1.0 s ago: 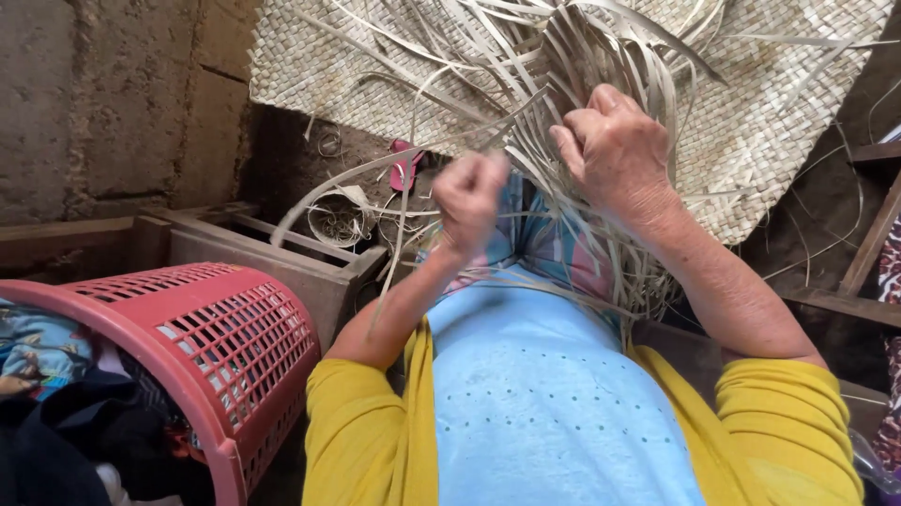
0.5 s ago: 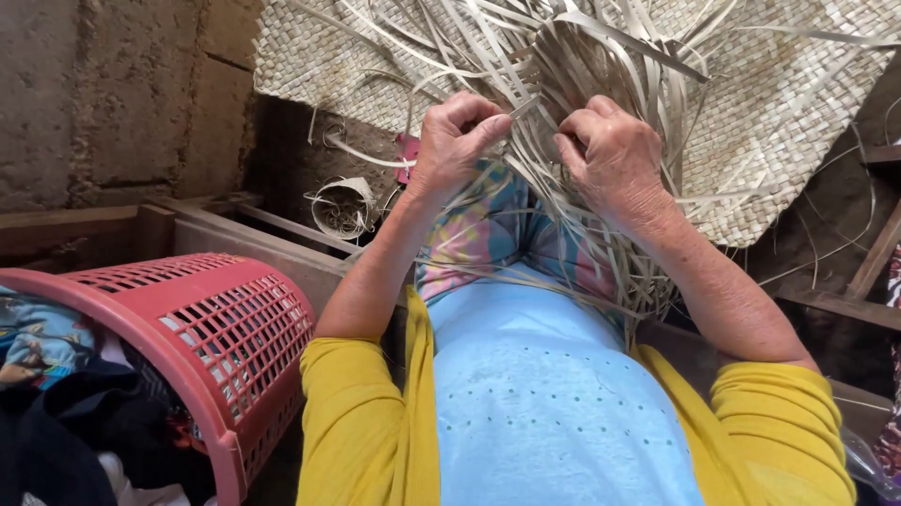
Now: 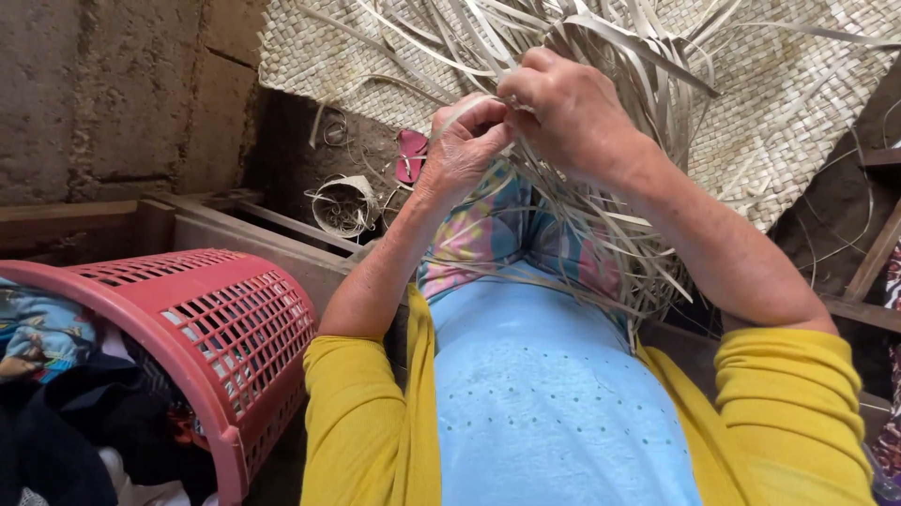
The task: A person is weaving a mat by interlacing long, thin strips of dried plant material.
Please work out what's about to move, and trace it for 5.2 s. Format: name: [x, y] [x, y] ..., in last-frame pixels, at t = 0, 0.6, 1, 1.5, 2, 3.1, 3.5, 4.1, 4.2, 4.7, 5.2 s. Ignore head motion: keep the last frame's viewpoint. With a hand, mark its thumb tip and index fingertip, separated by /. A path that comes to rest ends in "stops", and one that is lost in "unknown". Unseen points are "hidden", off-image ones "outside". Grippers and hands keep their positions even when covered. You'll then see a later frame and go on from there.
left hand: [519, 127]/[515, 128] [513, 128]/[519, 126] [515, 127]/[515, 125] [518, 123]/[520, 119] [524, 123]/[524, 117] [528, 129]/[534, 123] [529, 113]/[528, 128] [546, 117]/[547, 117] [545, 117]/[545, 116] [547, 129]/[551, 112] [545, 116]/[553, 105]
right hand: [513, 110]/[512, 93] [504, 100]/[516, 111] [514, 148]/[507, 142] [547, 156]/[555, 161] [553, 163]/[539, 159] [534, 91]/[544, 109] [539, 144]/[566, 164] [554, 156]/[562, 157] [555, 162]/[560, 163] [565, 114]/[545, 111] [560, 83]/[557, 107]

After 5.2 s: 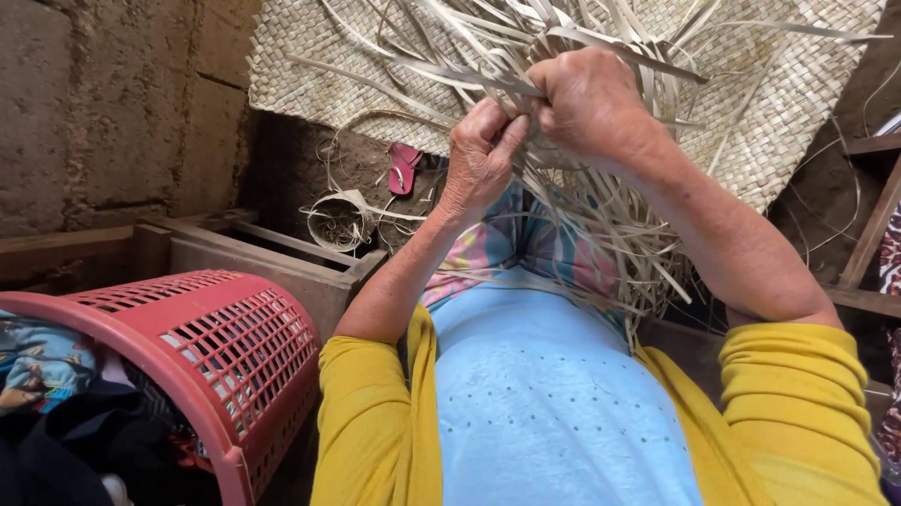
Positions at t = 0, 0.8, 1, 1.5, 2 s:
left hand: [524, 126]/[532, 115] [536, 124]/[535, 124] [538, 114]/[536, 121] [537, 120]/[538, 118] [534, 129]/[544, 111]
right hand: [538, 94]/[536, 117] [542, 163]/[554, 167] [553, 125]/[560, 119] [557, 143]/[562, 146] [563, 115]/[545, 112]

